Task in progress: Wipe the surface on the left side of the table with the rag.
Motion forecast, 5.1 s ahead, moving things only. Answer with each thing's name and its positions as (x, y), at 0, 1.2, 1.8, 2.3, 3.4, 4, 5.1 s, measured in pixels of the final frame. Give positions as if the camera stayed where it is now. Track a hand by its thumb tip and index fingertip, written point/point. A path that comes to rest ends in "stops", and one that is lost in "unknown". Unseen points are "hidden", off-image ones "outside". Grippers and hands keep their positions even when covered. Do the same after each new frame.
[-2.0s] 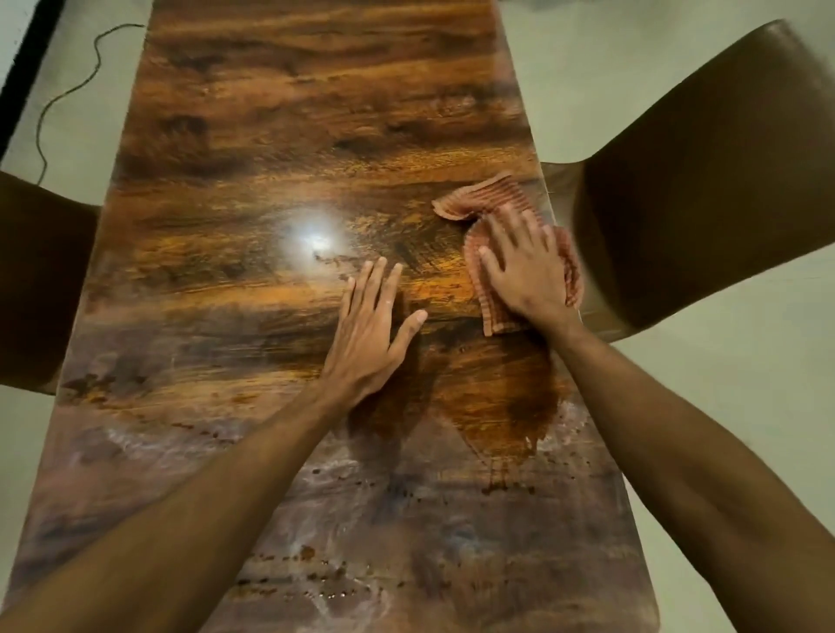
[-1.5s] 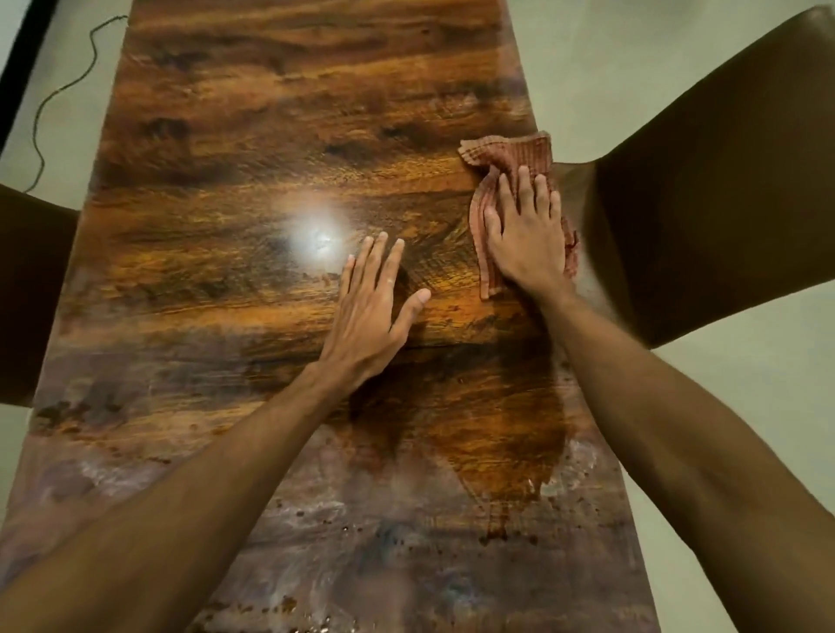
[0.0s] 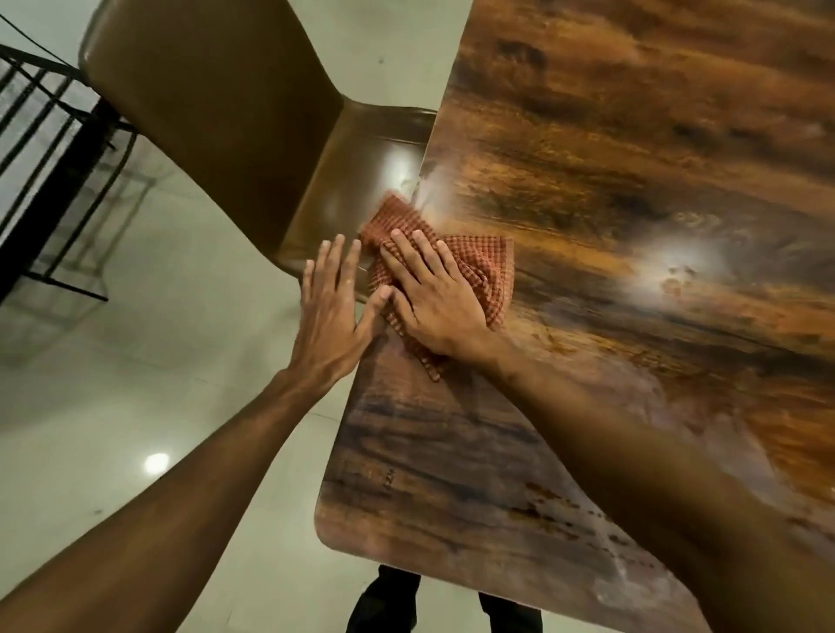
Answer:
red checkered rag: (437, 274) outside (610, 463) (436, 372) (545, 552) outside (563, 474)
left hand: (383, 287)/(355, 241) (748, 508)/(702, 428) (516, 487)/(479, 416) (331, 500)/(303, 421) (504, 581)/(475, 493) outside/(735, 585) (493, 491)/(464, 421)
right hand: (394, 287)/(392, 245) (823, 497)/outside (565, 458)/(571, 406) (390, 375)/(405, 327) (500, 577)/(516, 519) outside (506, 481)/(511, 426)

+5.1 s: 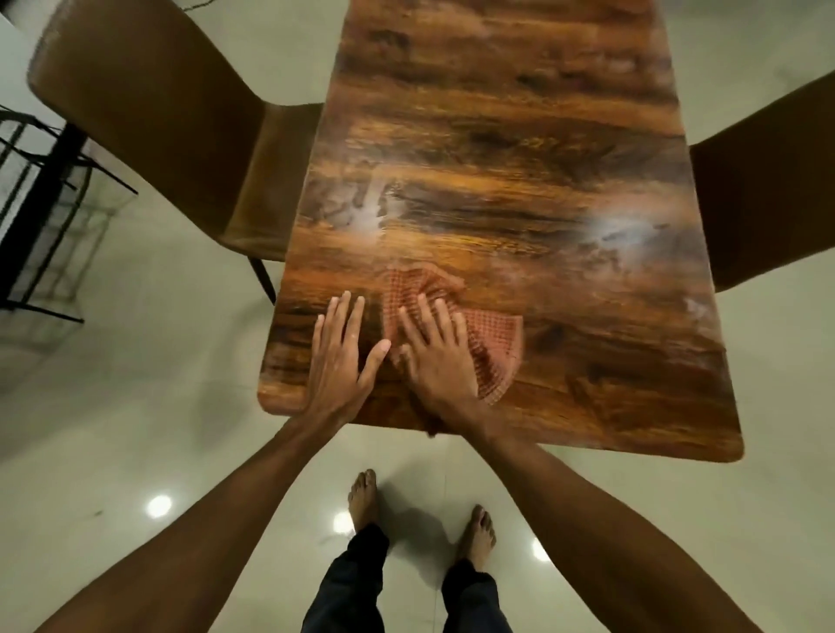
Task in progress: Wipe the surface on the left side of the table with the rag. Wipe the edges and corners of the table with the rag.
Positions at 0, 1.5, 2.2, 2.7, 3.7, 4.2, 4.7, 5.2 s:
red checkered rag: (447, 334) (597, 393) (689, 322) (497, 244) (382, 206) (502, 276) (608, 276) (653, 302)
left hand: (382, 338)/(359, 298) (563, 421)/(542, 373) (595, 338)/(578, 302) (418, 250)/(403, 227) (321, 229)/(302, 213) (447, 278)/(427, 254) (590, 321)/(554, 295) (638, 361)/(599, 336)
right hand: (403, 344)/(405, 308) (585, 411)/(585, 375) (668, 318)/(680, 290) (465, 252)/(469, 222) (355, 222)/(354, 197) (494, 295)/(485, 264) (599, 301)/(587, 267) (647, 333)/(623, 299)

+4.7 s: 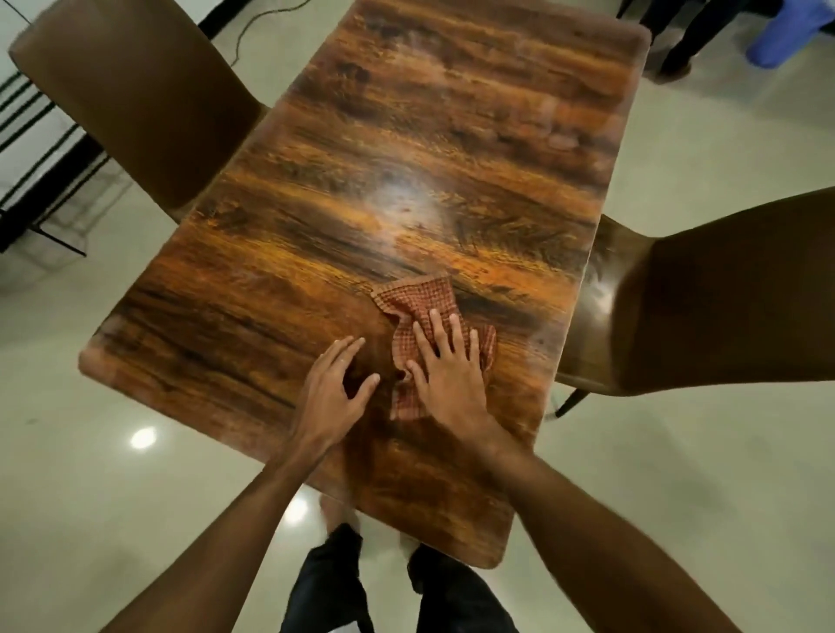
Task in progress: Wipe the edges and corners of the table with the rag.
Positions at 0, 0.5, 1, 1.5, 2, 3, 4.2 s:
red checkered rag: (433, 339) (467, 378) (535, 311) (567, 221) (496, 408) (357, 461) (134, 364)
left hand: (376, 376)/(361, 341) (403, 429)/(383, 394) (496, 368)/(470, 340) (532, 307)/(505, 283) (468, 412)/(437, 392) (336, 555)/(300, 524) (101, 406)/(67, 383)
right hand: (410, 361)/(421, 324) (445, 406)/(443, 367) (536, 323)/(523, 295) (564, 237)/(560, 212) (499, 459)/(470, 423) (345, 496)/(328, 456) (120, 400)/(103, 368)

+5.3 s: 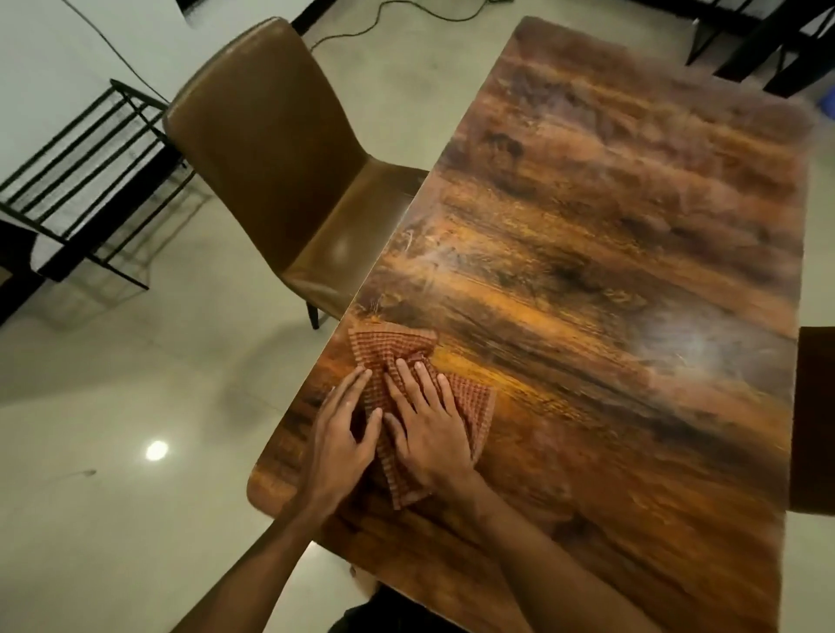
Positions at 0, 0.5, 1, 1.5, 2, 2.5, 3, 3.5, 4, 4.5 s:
red checkered rag: (417, 401) (402, 312) (425, 232) (537, 248) (621, 336) (735, 391) (568, 432) (673, 604) (442, 537) (662, 628)
left hand: (379, 410)/(365, 373) (358, 325)/(346, 297) (375, 251)/(366, 225) (422, 242)/(418, 211) (544, 317)/(543, 283) (594, 376)/(591, 338) (504, 413)/(503, 374) (397, 479)/(397, 431) (391, 521)/(391, 473) (520, 620)/(518, 557)
right hand: (392, 410)/(396, 372) (377, 317)/(380, 287) (396, 221)/(404, 199) (519, 244)/(542, 226) (593, 331)/(614, 306) (715, 376)/(737, 360) (549, 427)/(570, 398) (639, 586)/(681, 568) (415, 562)/(431, 510) (616, 630)/(632, 572)

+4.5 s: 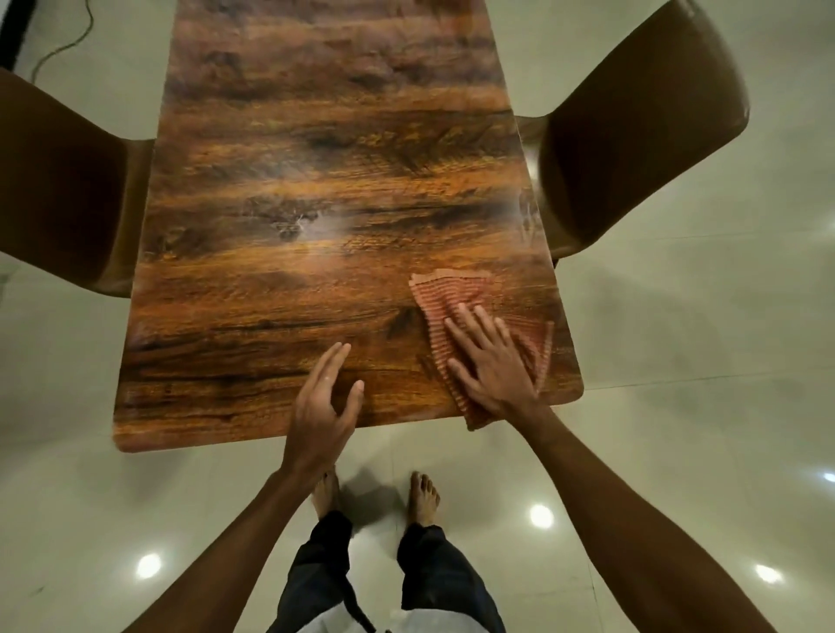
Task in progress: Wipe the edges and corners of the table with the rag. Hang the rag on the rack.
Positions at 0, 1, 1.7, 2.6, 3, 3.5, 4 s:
red checkered rag: (478, 339) (292, 367) outside outside outside outside outside
left hand: (359, 381)/(343, 345) (257, 372)/(237, 347) outside outside outside outside outside
right hand: (449, 359)/(448, 318) (331, 344)/(330, 335) outside outside outside outside outside

